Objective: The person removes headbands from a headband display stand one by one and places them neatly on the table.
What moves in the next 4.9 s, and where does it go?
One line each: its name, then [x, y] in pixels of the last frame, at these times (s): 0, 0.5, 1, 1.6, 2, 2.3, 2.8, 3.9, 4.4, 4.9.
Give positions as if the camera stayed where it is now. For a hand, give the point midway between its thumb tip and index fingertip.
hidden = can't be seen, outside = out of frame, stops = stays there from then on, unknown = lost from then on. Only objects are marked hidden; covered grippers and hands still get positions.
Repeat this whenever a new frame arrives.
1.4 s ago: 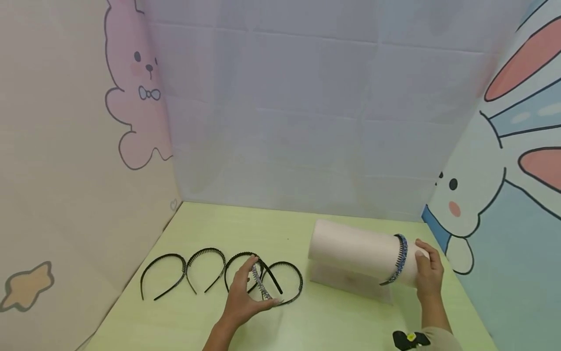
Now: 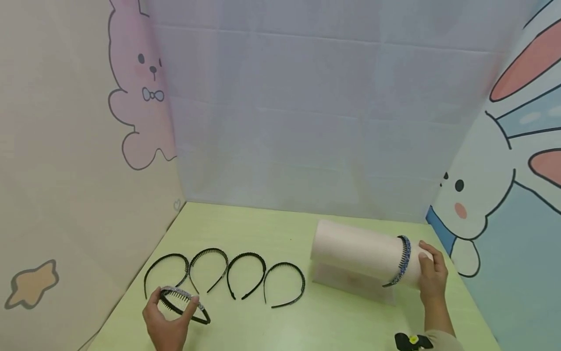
left hand: [176, 293] [170, 295] [181, 301] [183, 301] [182, 297] [185, 295] [178, 291] [205, 273] [211, 263] [222, 252]

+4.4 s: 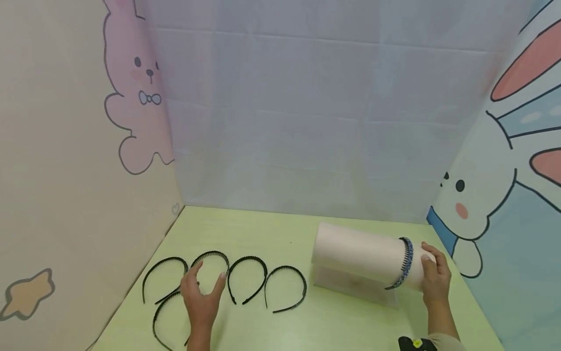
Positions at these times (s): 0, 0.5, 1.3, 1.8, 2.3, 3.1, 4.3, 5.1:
left hand: [212, 268] [223, 258] [263, 247] [289, 249] [306, 247] [327, 239] [355, 238] [383, 240]

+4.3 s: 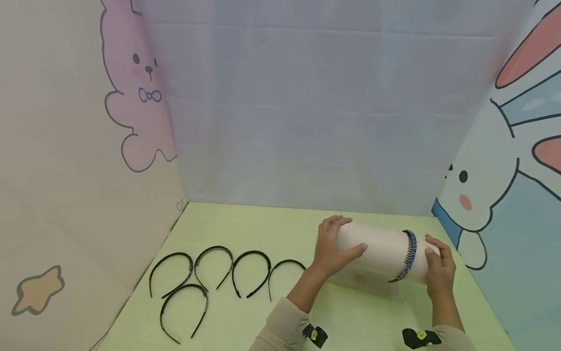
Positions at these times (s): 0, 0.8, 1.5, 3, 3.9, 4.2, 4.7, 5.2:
black headband with blue rhinestones: [409, 256] [409, 256] [409, 256] [407, 255] [404, 253] [399, 252] [397, 252] [395, 253]
left hand: [357, 232] [384, 234] [403, 239] [409, 252] [407, 253] [405, 253] [403, 251] [400, 249]

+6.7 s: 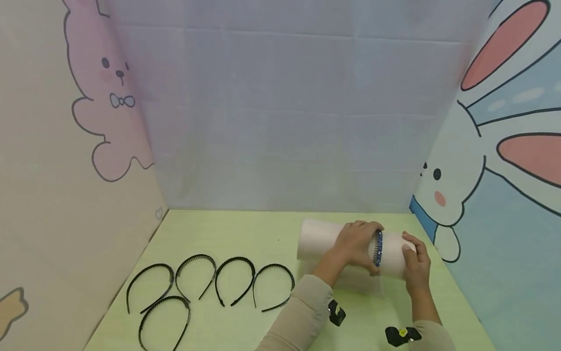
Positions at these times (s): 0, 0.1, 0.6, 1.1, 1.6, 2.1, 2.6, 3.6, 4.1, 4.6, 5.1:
black headband with blue rhinestones: [378, 251] [378, 251] [376, 249] [374, 251] [365, 250] [358, 248] [352, 247] [339, 244] [334, 242] [327, 241] [326, 241]
left hand: [381, 250] [381, 251] [380, 248] [379, 250] [371, 248] [365, 248] [358, 246] [343, 242] [339, 240] [333, 240] [330, 239]

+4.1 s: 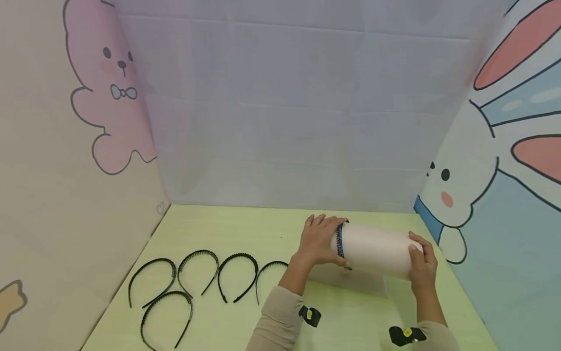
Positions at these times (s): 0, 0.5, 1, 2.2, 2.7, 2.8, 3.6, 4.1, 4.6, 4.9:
black headband with blue rhinestones: [340, 243] [333, 242] [331, 242] [324, 241] [323, 240] [322, 239] [320, 238] stops
left hand: [345, 241] [338, 240] [336, 240] [330, 240] [328, 240] [327, 239] [325, 236] stops

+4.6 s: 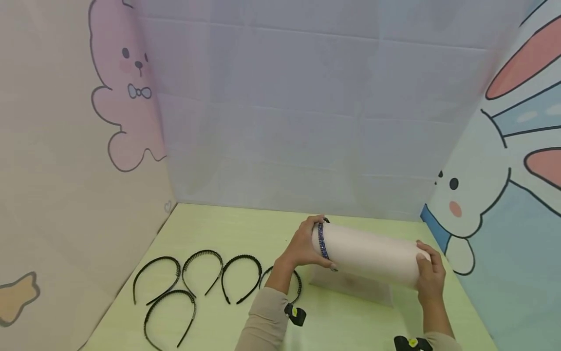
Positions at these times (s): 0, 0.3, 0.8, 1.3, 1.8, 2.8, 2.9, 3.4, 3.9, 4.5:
black headband with blue rhinestones: [323, 243] [322, 243] [316, 243] [310, 245] [307, 251] [298, 265] [296, 266] [288, 276] [271, 283] [243, 295]
left hand: [328, 241] [327, 240] [321, 239] [313, 243] [311, 248] [300, 259] [298, 260] [285, 267] [270, 274] [246, 283]

